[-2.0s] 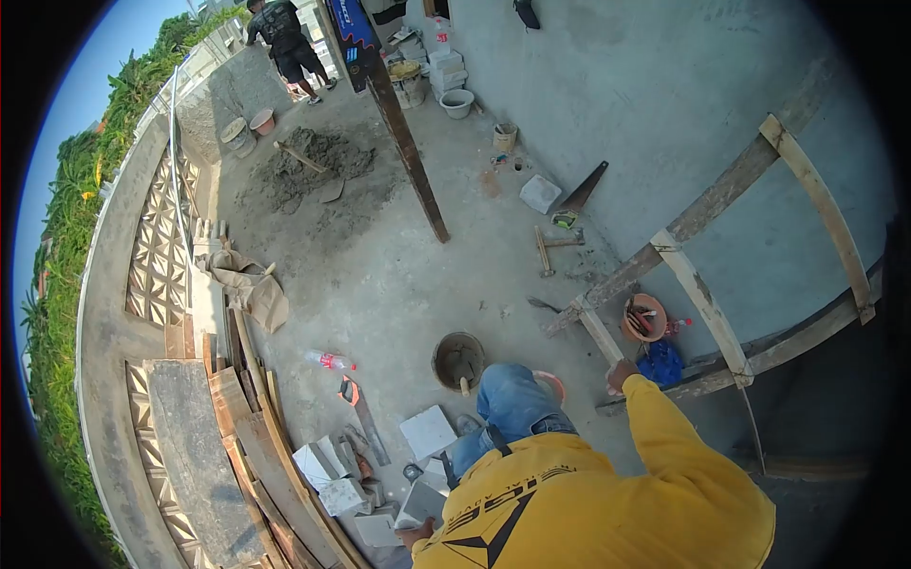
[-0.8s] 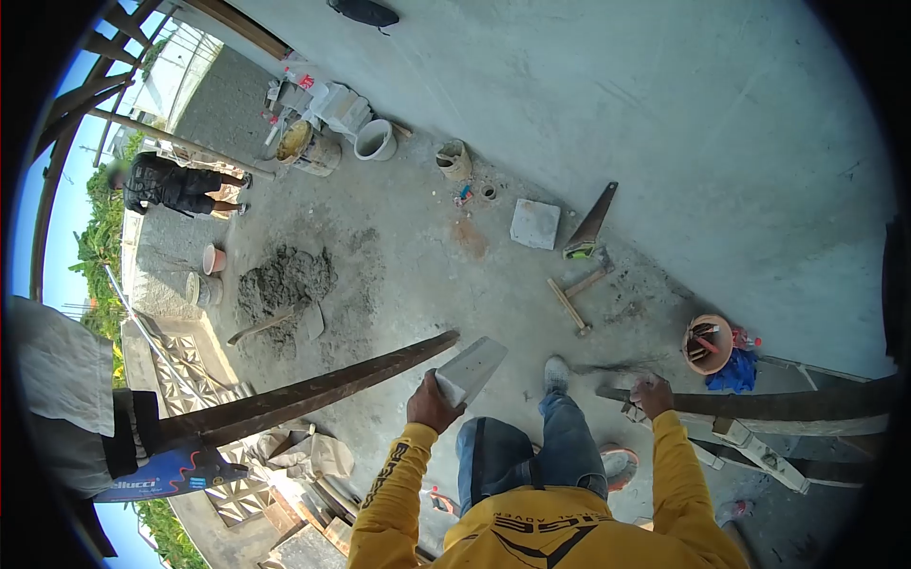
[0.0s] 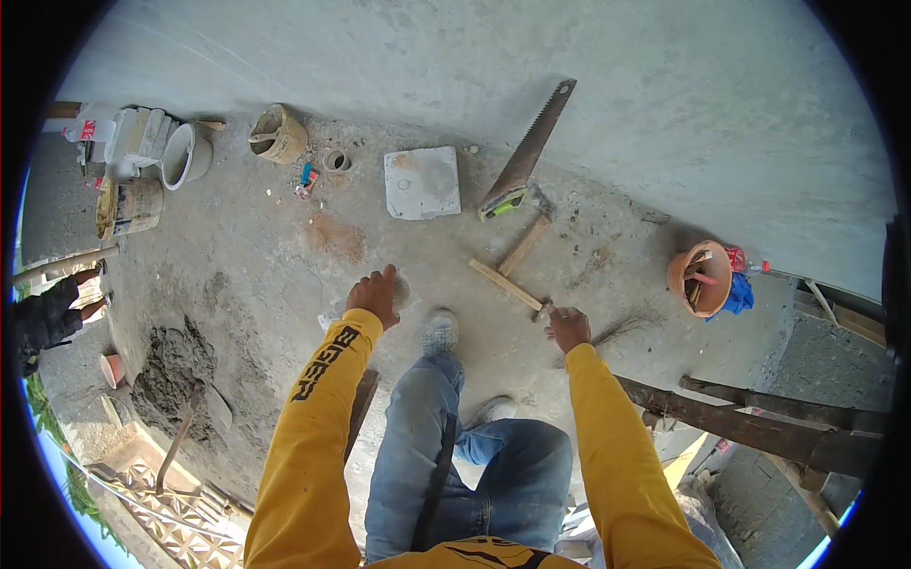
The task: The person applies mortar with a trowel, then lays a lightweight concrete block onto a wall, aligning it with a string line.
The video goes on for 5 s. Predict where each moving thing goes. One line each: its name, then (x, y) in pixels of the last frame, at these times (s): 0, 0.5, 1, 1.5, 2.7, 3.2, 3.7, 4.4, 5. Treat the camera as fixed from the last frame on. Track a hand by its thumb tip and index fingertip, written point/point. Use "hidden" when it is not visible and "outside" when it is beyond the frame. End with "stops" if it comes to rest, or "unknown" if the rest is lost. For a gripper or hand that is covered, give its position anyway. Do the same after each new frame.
white lightweight concrete block: (390, 296) (406, 278) stops
wooden-handled hatchet: (527, 242) (535, 230) (597, 229) (475, 287) (434, 279) (436, 287) (443, 277) (437, 282) (443, 276)
left hand: (394, 318)/(387, 274) (404, 295)/(392, 260) (404, 293)/(390, 262) stops
right hand: (548, 307)/(551, 312) (512, 242)/(534, 242) (587, 248)/(599, 247) (472, 314)/(490, 295) (435, 310)/(449, 291) (440, 308)/(453, 291) (446, 299)/(459, 286) stops

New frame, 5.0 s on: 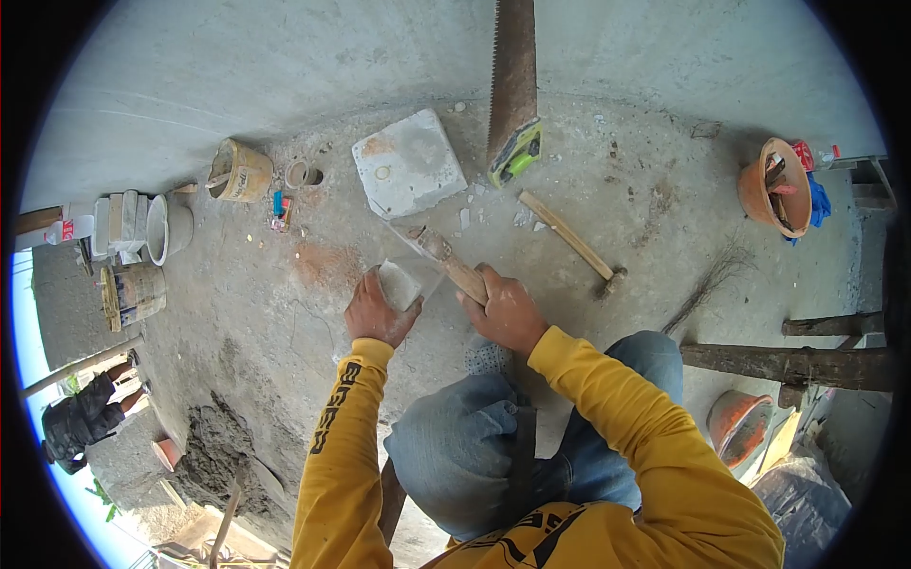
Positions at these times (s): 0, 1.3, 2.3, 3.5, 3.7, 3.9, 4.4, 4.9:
wooden-handled hatchet: (453, 267) (459, 268) (437, 256) (456, 263) (461, 254) (451, 254) (449, 259) (460, 255)
right hand: (464, 299)/(480, 277) (469, 291)/(482, 279) (445, 287)/(469, 261) (468, 291)/(480, 276) (468, 284)/(481, 268) (464, 281)/(474, 264) (460, 286)/(472, 272) (465, 281)/(482, 268)

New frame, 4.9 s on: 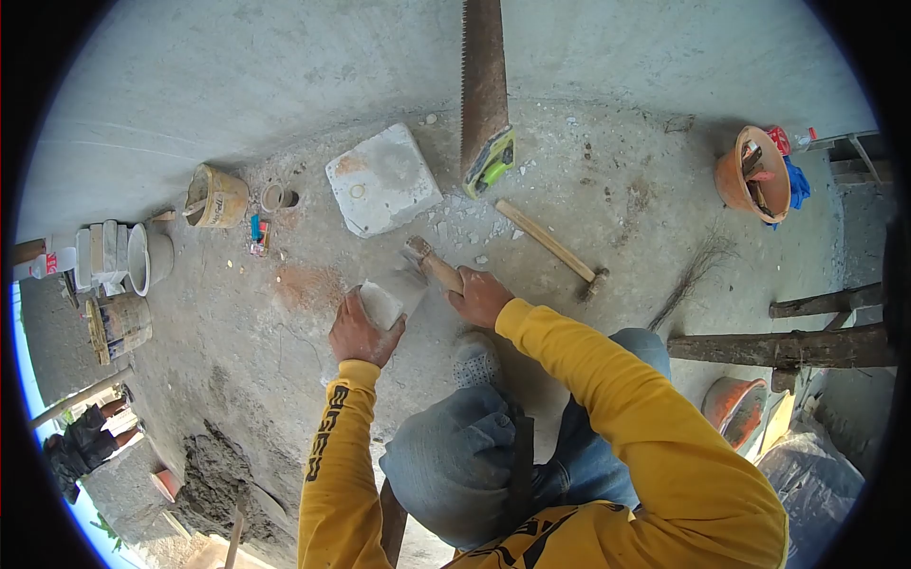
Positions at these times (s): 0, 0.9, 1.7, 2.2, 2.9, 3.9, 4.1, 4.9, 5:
white lightweight concrete block: (390, 299) (379, 303) (387, 300) (385, 301) (376, 305) (404, 347) (433, 451) hidden hidden
wooden-handled hatchet: (440, 270) (450, 287) (431, 278) (441, 281) (462, 288) (528, 305) stops
left hand: (399, 320)/(358, 289) (392, 324)/(354, 295) (399, 320)/(357, 288) (400, 323)/(359, 292) (392, 325)/(351, 294) (409, 382)/(359, 320) (413, 487)/(318, 383) unknown
right hand: (447, 295)/(463, 281) (447, 319)/(466, 289) (440, 302)/(454, 285) (448, 315)/(465, 293) (467, 323)/(483, 294) (699, 428)/(703, 400) (705, 560)/(704, 547) outside outside

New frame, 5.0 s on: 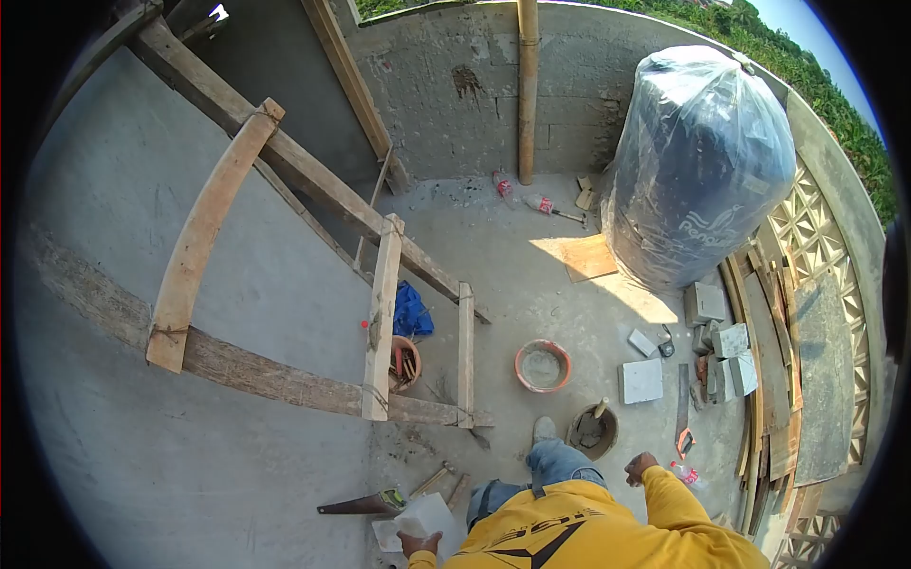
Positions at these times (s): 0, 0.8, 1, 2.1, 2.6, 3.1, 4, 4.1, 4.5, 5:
white lightweight concrete block: (428, 523) hidden hidden (460, 224) (439, 167) (454, 138) (506, 171) (511, 183) (588, 236) (585, 218)
right hand: (626, 468)/(626, 478) (632, 364)/(635, 370) (632, 348)/(634, 356) (571, 127)/(574, 131) (600, 199)/(605, 213) (479, 260)/(476, 273) (603, 356)/(592, 353) (609, 374)/(598, 370) (613, 407)/(601, 407) (614, 402)/(614, 412)

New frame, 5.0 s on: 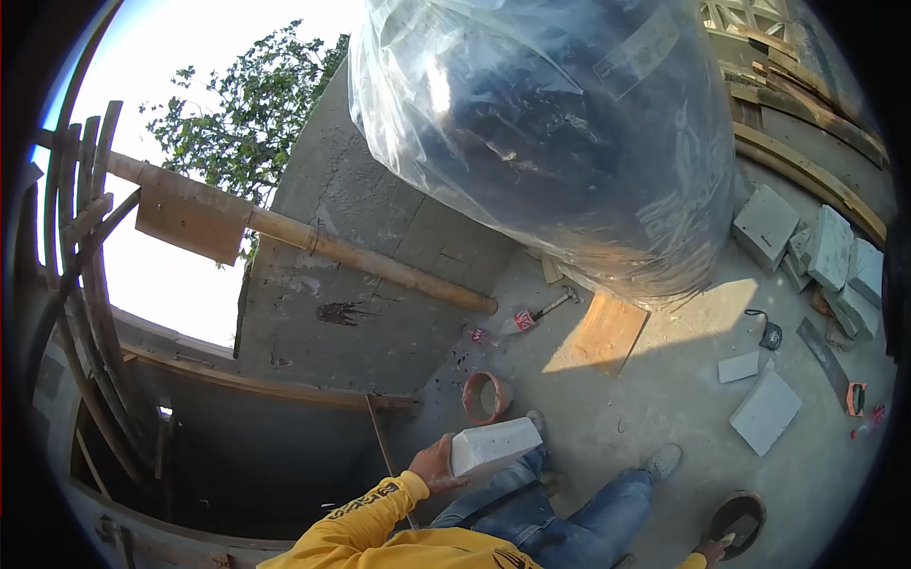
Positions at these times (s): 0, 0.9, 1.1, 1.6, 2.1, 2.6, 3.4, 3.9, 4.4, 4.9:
white lightweight concrete block: (494, 447) (363, 459) (364, 466) (358, 464) (383, 472) (430, 474) (465, 460) (447, 455) (377, 450) (288, 454)
mortar trowel: (735, 535) (495, 350) (453, 352) (420, 375) (370, 400) (449, 393) (485, 399) (487, 401) (385, 416) (313, 439)
left hand: (470, 480)/(454, 438) (365, 465)/(357, 468) (366, 472)/(359, 479) (359, 466)/(353, 481) (373, 476)/(388, 494) (426, 472)/(433, 492) (463, 457)/(466, 477) (447, 451)/(446, 468) (379, 451)/(377, 466) (296, 454)/(288, 470)
right hand: (720, 532)/(728, 535) (473, 398)/(472, 389) (430, 390)/(441, 378) (398, 375)/(405, 366) (355, 402)/(358, 396) (435, 395)/(440, 388) (471, 401)/(477, 394) (469, 393)/(475, 390) (366, 410)/(366, 408) (298, 434)/(289, 431)

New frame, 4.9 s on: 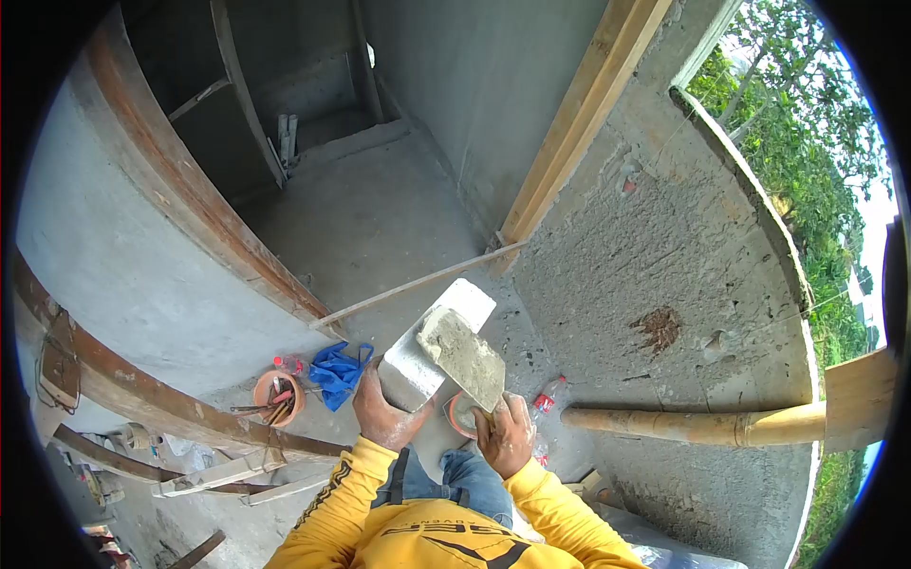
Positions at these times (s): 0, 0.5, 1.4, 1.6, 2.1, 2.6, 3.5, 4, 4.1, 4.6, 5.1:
white lightweight concrete block: (431, 346) (399, 365) (416, 340) (418, 336) (415, 325) (411, 351) (402, 385) (411, 376) (418, 374) (460, 353) (528, 315)
mortar trowel: (465, 363) (498, 348) (553, 347) (512, 343) (491, 373) (552, 419) (482, 407) (481, 415) (490, 418) (584, 397) (680, 330)
left hand: (430, 396)/(386, 356) (403, 415)/(355, 368) (410, 400)/(360, 353) (421, 389)/(370, 343) (420, 378)/(372, 336) (406, 380)/(356, 349) (407, 399)/(381, 389) (411, 393)/(383, 377) (415, 390)/(386, 372) (418, 370)/(412, 333) (474, 360)/(473, 298)
right hand: (479, 413)/(489, 394) (548, 413)/(553, 388) (568, 414)/(580, 396) (540, 424)/(556, 401) (530, 439)/(540, 416) (555, 453)/(562, 457) (479, 415)/(480, 419) (489, 432)/(492, 437) (497, 437)/(500, 444) (587, 450)/(587, 441) (653, 440)/(671, 409)

